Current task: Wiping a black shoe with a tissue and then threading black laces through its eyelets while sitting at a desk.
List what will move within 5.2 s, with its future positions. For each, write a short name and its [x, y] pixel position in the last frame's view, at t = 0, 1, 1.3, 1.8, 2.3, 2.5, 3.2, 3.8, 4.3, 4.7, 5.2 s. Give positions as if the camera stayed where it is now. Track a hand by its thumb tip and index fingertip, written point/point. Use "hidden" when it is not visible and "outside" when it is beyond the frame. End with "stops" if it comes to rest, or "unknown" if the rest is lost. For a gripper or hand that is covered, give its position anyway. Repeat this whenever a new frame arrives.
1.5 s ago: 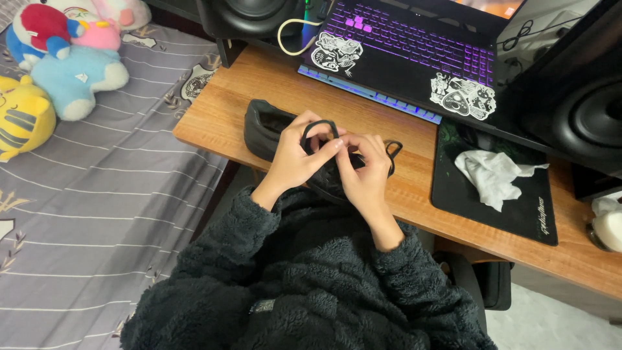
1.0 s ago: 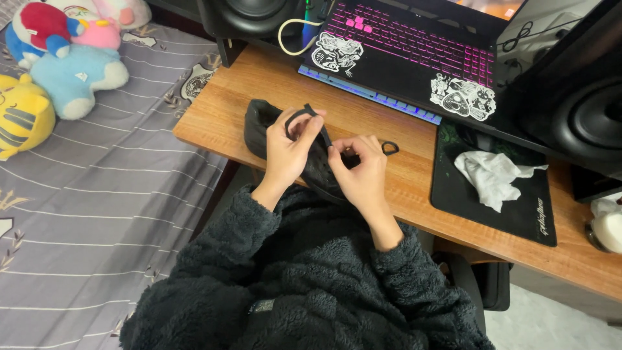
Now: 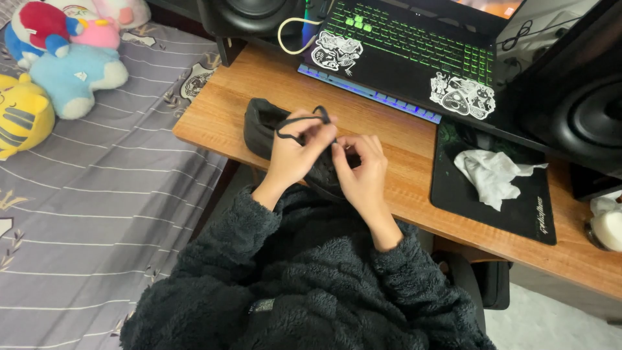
black shoelace: [322, 123] [329, 143] [320, 137] [329, 143] [312, 138] [313, 138] [316, 136] [325, 146] [316, 146] [318, 150] [320, 150]
left hand: [338, 130]/[333, 127] [340, 137]/[339, 135] [332, 126]/[331, 126] [343, 138]/[341, 137] [321, 116]/[325, 112] [324, 118]/[326, 112] [327, 123]/[328, 119] [340, 136]/[341, 135] [329, 130]/[330, 138] stops
right hand: [335, 145]/[337, 145] [339, 142]/[341, 145] [329, 148]/[337, 145] [340, 143]/[343, 145] [366, 141]/[350, 129] [328, 152]/[332, 144] [328, 155]/[333, 146] [345, 141]/[342, 144] [341, 166]/[339, 157] [333, 173]/[336, 169] [335, 169]/[331, 164]

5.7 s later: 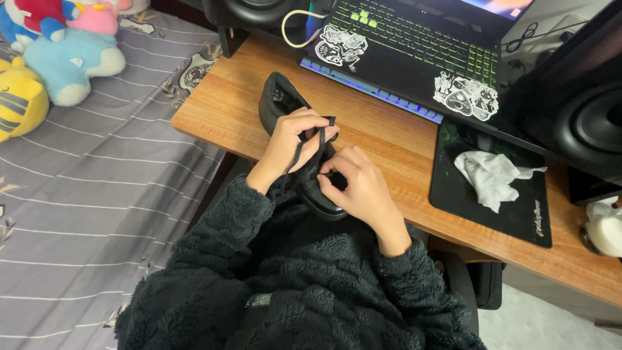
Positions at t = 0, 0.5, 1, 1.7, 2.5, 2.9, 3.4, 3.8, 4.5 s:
black shoelace: [321, 144] [321, 144] [319, 144] [315, 150] [318, 172] [319, 172] [319, 169] [319, 169] [305, 163]
left hand: [334, 128]/[331, 132] [336, 128]/[334, 132] [334, 130]/[331, 134] [330, 146]/[319, 151] [327, 163]/[316, 168] [326, 165]/[321, 167] [329, 167]/[321, 167] [323, 167]/[313, 165] [322, 158]/[314, 154]
right hand: [318, 178]/[324, 172] [325, 173]/[325, 170] [337, 167]/[337, 165] [338, 164]/[332, 165] [332, 172]/[334, 165] [338, 166]/[339, 162] [340, 162]/[334, 158] [337, 166]/[334, 163] [336, 171]/[331, 164]

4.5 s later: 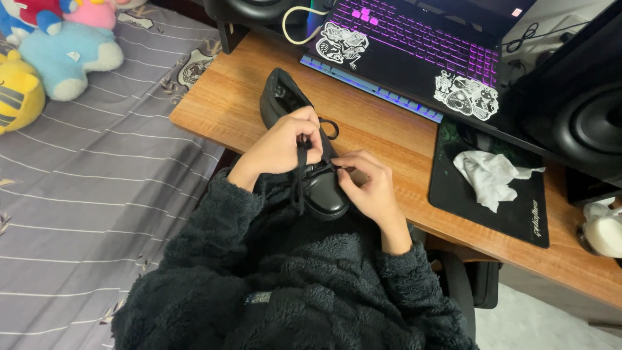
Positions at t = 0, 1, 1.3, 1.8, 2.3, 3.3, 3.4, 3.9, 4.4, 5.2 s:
black leather shoe: [304, 146] [311, 147] [312, 148] [312, 148] [312, 148] [307, 148] [305, 147] [306, 148] [307, 146] [327, 149]
black shoelace: [306, 161] [310, 162] [322, 164] [342, 165] [363, 185] [398, 199] [398, 196] [405, 177] [408, 179] [416, 178]
left hand: [323, 156]/[315, 152] [307, 136]/[308, 155] [284, 127]/[299, 146] [228, 142]/[232, 152] [345, 231]/[370, 239] [323, 159]/[308, 159] [320, 160]/[308, 160] [315, 158]/[322, 152] [336, 157]/[321, 159] [350, 166]/[334, 165]
right hand: [337, 169]/[332, 163] [318, 156]/[318, 151] [380, 151]/[371, 150] [449, 150]/[453, 148] [344, 255]/[336, 229] [530, 198]/[531, 185] [454, 169]/[452, 167] [360, 148]/[360, 133] [380, 136]/[373, 152] [363, 150]/[363, 147]

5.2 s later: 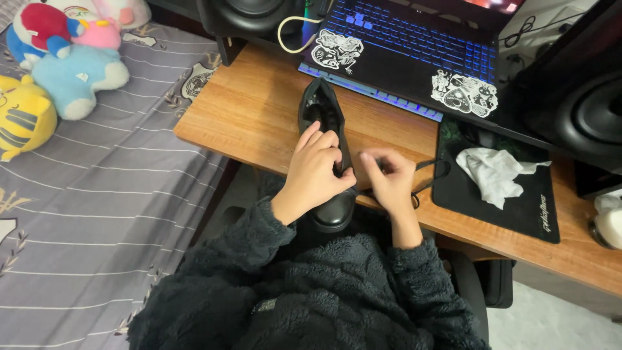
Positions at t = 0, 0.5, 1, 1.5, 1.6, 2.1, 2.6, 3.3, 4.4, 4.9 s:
black shoelace: [416, 180] [413, 182] [412, 182] [412, 182] [412, 182] [410, 181] [410, 181] [376, 176] [351, 165] [342, 161]
left hand: [349, 172]/[334, 171] [344, 175]/[329, 173] [345, 173]/[332, 171] [344, 163]/[333, 166] [344, 163]/[334, 165] [344, 160]/[334, 160] [342, 162]/[336, 162] [330, 143]/[327, 156] [321, 146]/[316, 136] [309, 129]/[305, 125]
right hand: [362, 155]/[362, 151] [350, 162]/[354, 156] [353, 163]/[354, 161] [354, 163]/[356, 162] [354, 162]/[355, 160] [345, 166]/[346, 163] [354, 163]/[357, 171] [342, 171]/[344, 153] [344, 164]/[337, 154] [345, 167]/[337, 156]

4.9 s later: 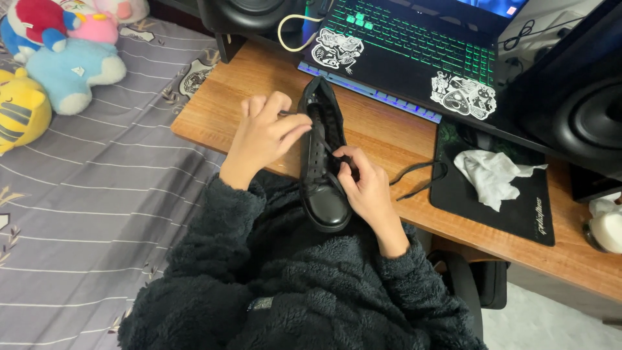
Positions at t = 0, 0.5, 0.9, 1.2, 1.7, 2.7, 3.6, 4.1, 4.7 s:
black shoelace: [342, 160] [341, 158] [338, 157] [342, 161] [345, 161] [353, 165] [389, 170] [384, 172] [387, 175]
left hand: [309, 128]/[305, 123] [301, 102]/[294, 101] [274, 89]/[272, 89] [323, 133]/[328, 118] [334, 167]/[329, 155] [345, 140]/[346, 133] [342, 159]/[346, 135] [348, 159]/[340, 156] [314, 179]/[315, 154]
right hand: [344, 166]/[337, 155] [344, 167]/[336, 154] [343, 167]/[337, 155] [345, 166]/[338, 154] [347, 166]/[345, 155] [338, 165]/[343, 163] [410, 143]/[408, 128] [376, 179]/[384, 167] [425, 195]/[430, 185]

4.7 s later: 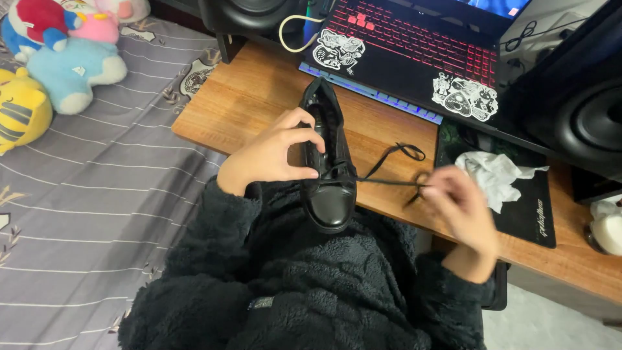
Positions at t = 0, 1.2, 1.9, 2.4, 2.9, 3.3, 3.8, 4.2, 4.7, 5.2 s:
black leather shoe: [328, 157] [311, 149] [320, 155] stops
black shoelace: [389, 175] [397, 189] [399, 168] [379, 161] [376, 161] [377, 160] [377, 162] [376, 160] [374, 159] [380, 164]
left hand: [316, 178]/[317, 153] [321, 173]/[316, 165] [337, 183]/[329, 176] [338, 184]/[334, 172] [340, 183]/[336, 175] [336, 180]/[333, 173] [331, 175]/[324, 170] [327, 176]/[321, 171] [328, 173]/[322, 169] [327, 171]/[324, 168]
right hand: [427, 195]/[431, 185] [529, 204]/[505, 194] [396, 197]/[388, 173] [369, 186]/[361, 164] [356, 187]/[354, 193] [353, 193]/[351, 184] [343, 212]/[344, 205] [361, 197]/[360, 187] [343, 184]/[340, 175] [332, 179]/[332, 176]

